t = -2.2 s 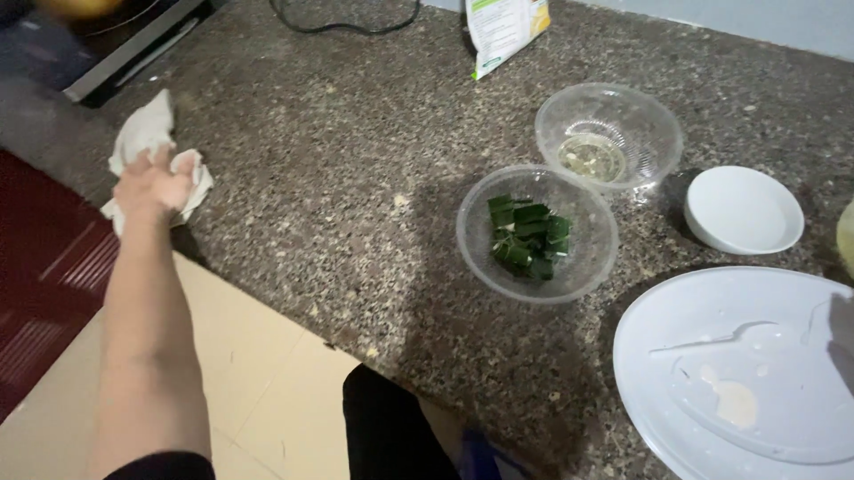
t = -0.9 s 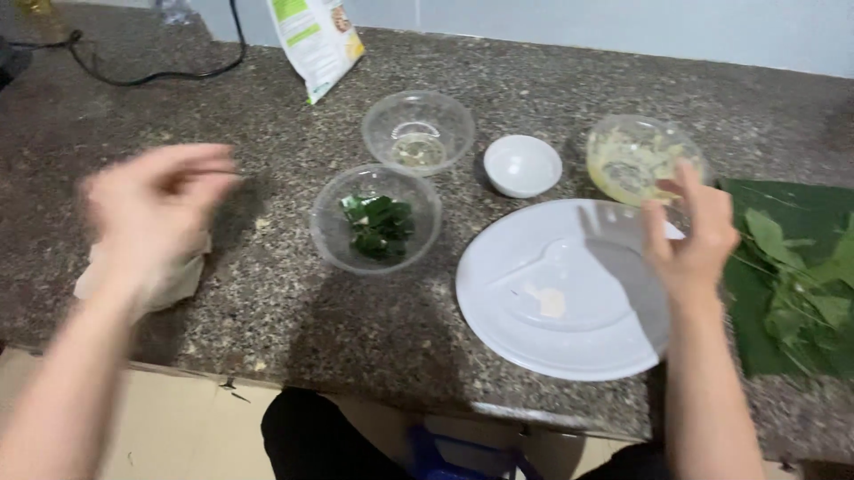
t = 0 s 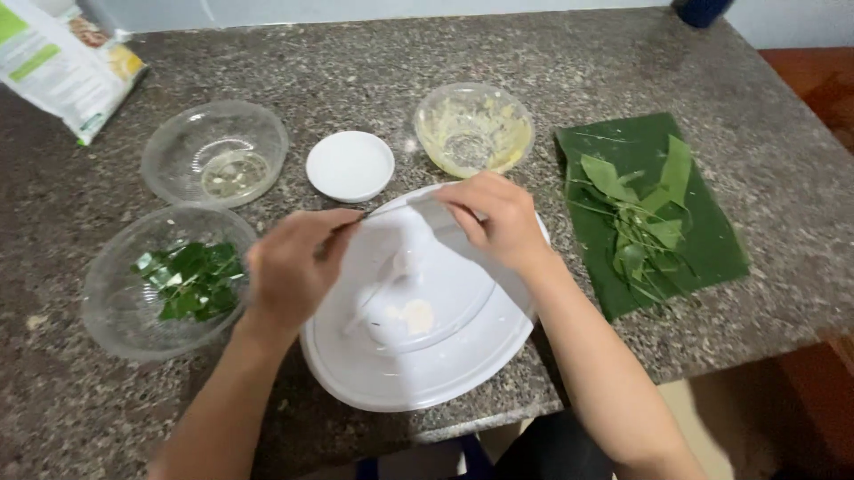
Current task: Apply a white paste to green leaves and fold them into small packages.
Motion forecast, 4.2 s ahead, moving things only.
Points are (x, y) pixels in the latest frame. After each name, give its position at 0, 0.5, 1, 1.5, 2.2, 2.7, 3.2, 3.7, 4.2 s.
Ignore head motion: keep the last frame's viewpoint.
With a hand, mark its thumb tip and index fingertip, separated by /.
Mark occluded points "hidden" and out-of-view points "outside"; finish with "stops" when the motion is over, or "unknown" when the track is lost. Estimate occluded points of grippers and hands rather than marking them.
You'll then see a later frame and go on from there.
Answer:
white plastic spoon: (384, 283) (384, 283) (384, 283) (384, 283) (387, 277) (373, 254) (362, 273) (381, 280) (401, 288)
green banana leaf strip: (674, 173) (675, 168) (677, 164) (678, 165) (570, 131) (446, 183) (452, 183) (445, 188) (438, 188)
thin dark leaf fiber: (398, 203) (367, 261) (357, 287) (358, 249) stops
left hand: (361, 232)/(355, 219) (346, 221)/(334, 214) (360, 254)/(356, 236) (385, 308)/(386, 290) (372, 296)/(375, 273) (365, 259)/(359, 241) (362, 245)/(349, 232) (388, 259)/(370, 250) (414, 279)/(391, 266)
right hand: (451, 206)/(442, 194) (611, 150)/(610, 113) (667, 190)/(698, 188) (676, 185)/(705, 187) (582, 144)/(578, 142) (463, 217)/(444, 199) (459, 217)/(446, 198) (444, 221)/(437, 204) (437, 221)/(430, 204)

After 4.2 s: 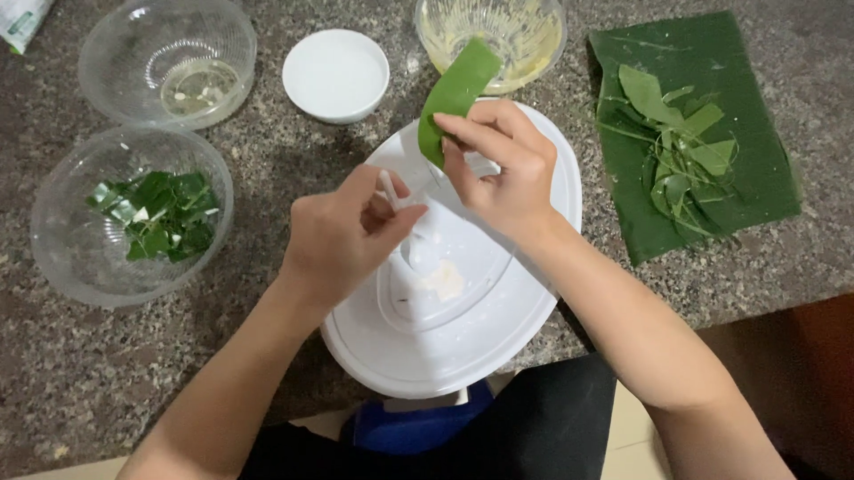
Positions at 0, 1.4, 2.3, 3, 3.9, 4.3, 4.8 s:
white plastic spoon: (404, 223) (417, 217) (408, 211) (342, 131) (361, 149) (330, 145) (371, 226)
green banana leaf strip: (452, 97) (440, 109) (434, 115) (438, 163) (452, 151) (459, 157) (443, 150)
left hand: (420, 213)/(392, 196) (420, 193)/(400, 184) (409, 181)/(399, 172) (306, 130)/(293, 126) (324, 134)/(306, 126) (301, 131)/(283, 122) (376, 192)/(354, 177)
right hand: (449, 142)/(441, 117) (445, 145)/(429, 122) (446, 137)/(438, 116) (467, 139)/(450, 89) (480, 121)/(443, 105) (474, 133)/(450, 99) (464, 138)/(443, 124)

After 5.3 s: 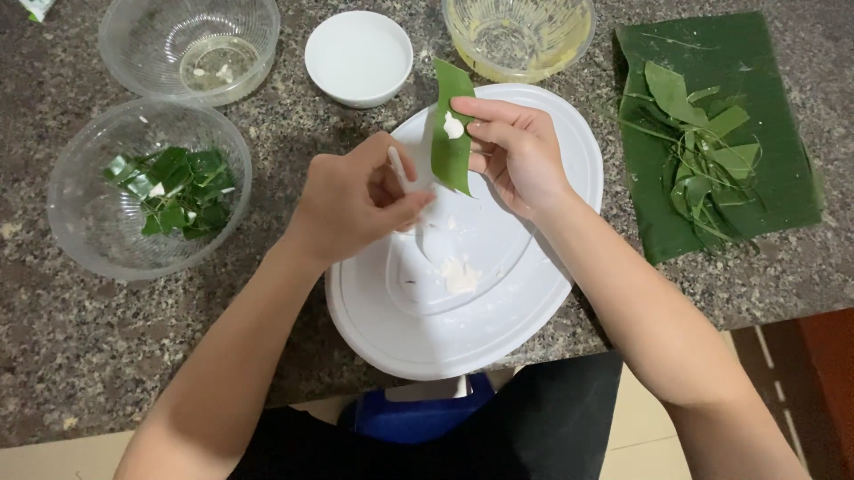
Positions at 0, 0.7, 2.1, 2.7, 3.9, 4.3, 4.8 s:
white plastic spoon: (414, 207) (402, 175) (379, 160) (445, 232) (419, 227) (436, 244) (428, 211)
large white oval plate: (464, 232) (464, 232) (464, 232) (464, 232) (464, 232) (458, 265) (453, 262)
left hand: (427, 195)/(401, 181) (384, 149)/(376, 147) (349, 126)/(332, 120) (450, 216)/(434, 196) (432, 194)/(426, 166) (459, 225)/(441, 197) (434, 185)/(414, 175)
right hand: (477, 125)/(457, 105) (491, 100)/(458, 107) (532, 75)/(456, 106) (522, 82)/(452, 115) stops

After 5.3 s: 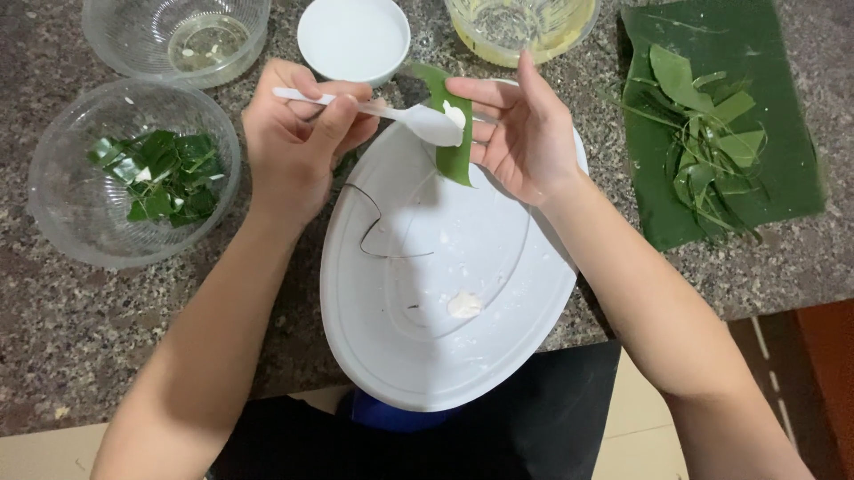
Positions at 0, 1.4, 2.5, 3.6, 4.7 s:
white plastic spoon: (376, 111) (428, 206) (441, 237) (449, 231) (373, 111)
left hand: (342, 96)/(319, 88) (421, 182)/(408, 165) (461, 215)/(454, 187) (459, 213)/(439, 198) (333, 82)/(313, 74)
right hand: (532, 54)/(452, 88) (549, 49)/(457, 80) (547, 53)/(454, 82) (548, 55)/(456, 83) (528, 50)/(444, 89)

